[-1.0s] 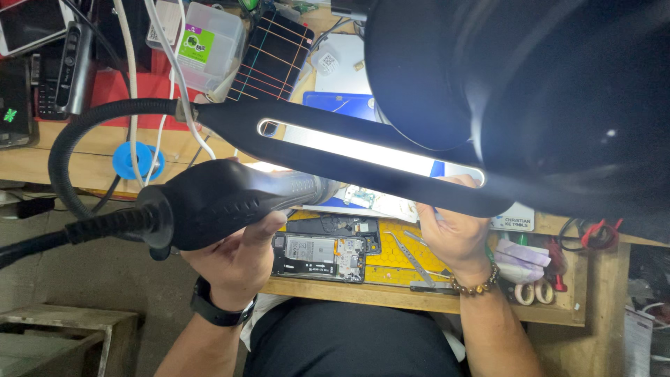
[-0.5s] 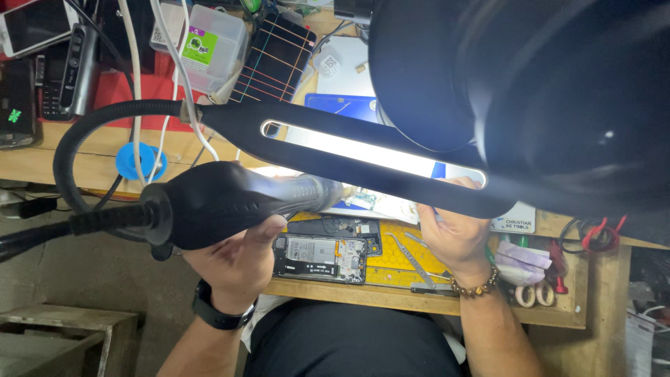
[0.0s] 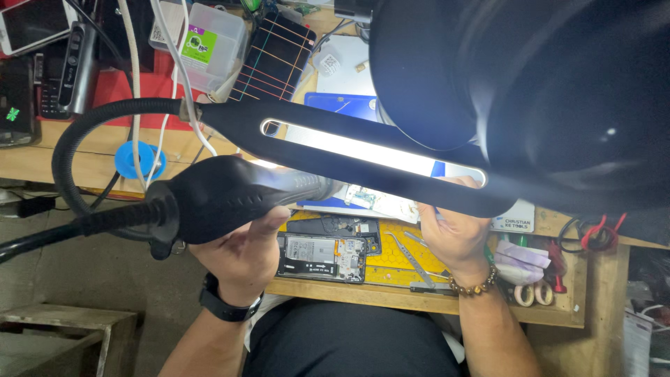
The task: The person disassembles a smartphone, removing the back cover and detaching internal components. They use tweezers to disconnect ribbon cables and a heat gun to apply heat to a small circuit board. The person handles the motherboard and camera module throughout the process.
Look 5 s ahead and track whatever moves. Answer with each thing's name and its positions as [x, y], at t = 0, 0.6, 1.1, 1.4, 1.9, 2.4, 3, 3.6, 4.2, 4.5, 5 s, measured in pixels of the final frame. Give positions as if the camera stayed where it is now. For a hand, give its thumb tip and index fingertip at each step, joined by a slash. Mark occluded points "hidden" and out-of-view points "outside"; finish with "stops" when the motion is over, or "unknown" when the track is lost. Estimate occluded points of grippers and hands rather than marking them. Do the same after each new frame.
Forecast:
black heat gun: [232, 195] [237, 197] [236, 195] [232, 201] [238, 198] [227, 198] [228, 203] [242, 196] [248, 200] [249, 200] [242, 195]
left hand: [287, 214]/[263, 205] [289, 220]/[264, 204] [288, 215]/[264, 204] [283, 222]/[257, 206] [289, 219]/[260, 204] [280, 218]/[263, 210] [283, 218]/[257, 203] [293, 216]/[267, 200] [297, 222]/[268, 204] [298, 223]/[272, 207] [291, 217]/[267, 197]

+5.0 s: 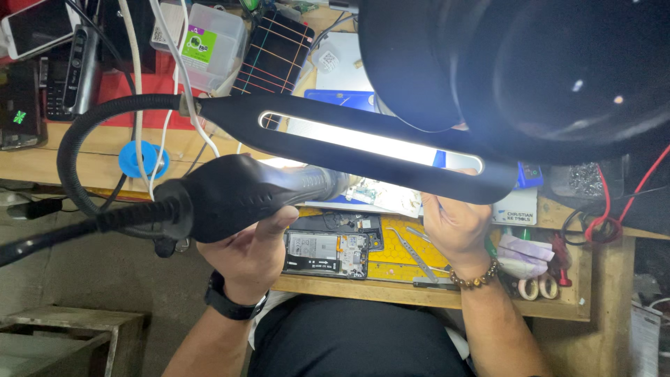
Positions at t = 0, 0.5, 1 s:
black heat gun: [242, 193] [238, 191] [228, 195]
left hand: [291, 214]/[267, 195] [291, 210]/[267, 195] [280, 213]/[253, 197]

